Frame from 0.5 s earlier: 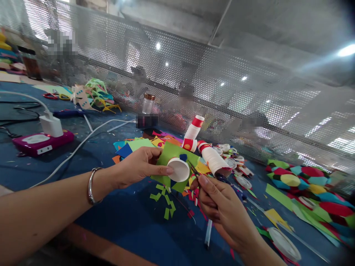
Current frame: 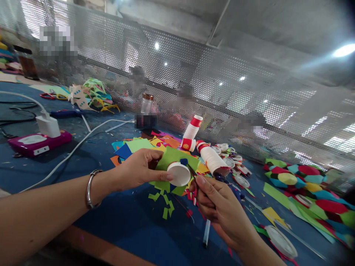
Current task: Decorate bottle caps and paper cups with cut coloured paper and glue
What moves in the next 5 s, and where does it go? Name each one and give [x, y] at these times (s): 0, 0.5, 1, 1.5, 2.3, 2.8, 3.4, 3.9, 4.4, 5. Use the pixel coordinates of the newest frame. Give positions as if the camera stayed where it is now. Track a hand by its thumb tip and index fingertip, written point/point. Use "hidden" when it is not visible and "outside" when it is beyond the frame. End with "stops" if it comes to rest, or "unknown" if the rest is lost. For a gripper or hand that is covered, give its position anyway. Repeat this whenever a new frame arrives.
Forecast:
white cap with green paper: [177, 170] [177, 172] [175, 172] [175, 174] [175, 176] [174, 175] [173, 177] [171, 178] [167, 181] [167, 183]
small metal scissors: [195, 175] [195, 178] [194, 180] [194, 182] [192, 183] [193, 183] [193, 183] [192, 185] [190, 189] [190, 189]
left hand: [174, 178]/[172, 169] [174, 177]/[169, 173] [173, 176]/[159, 175] [173, 176]/[161, 177] [173, 178]/[164, 178] [174, 177]/[163, 172] [174, 178]/[164, 175] [173, 180]/[165, 172] [172, 182]/[164, 176] [173, 179]/[167, 174]
right hand: [198, 173]/[192, 193] [196, 176]/[193, 195] [195, 179]/[195, 197] [193, 180]/[193, 199] [192, 182]/[193, 201] [195, 181]/[195, 200] [193, 181]/[193, 200] [193, 183]/[194, 202] [190, 186]/[193, 207] [190, 185]/[199, 207]

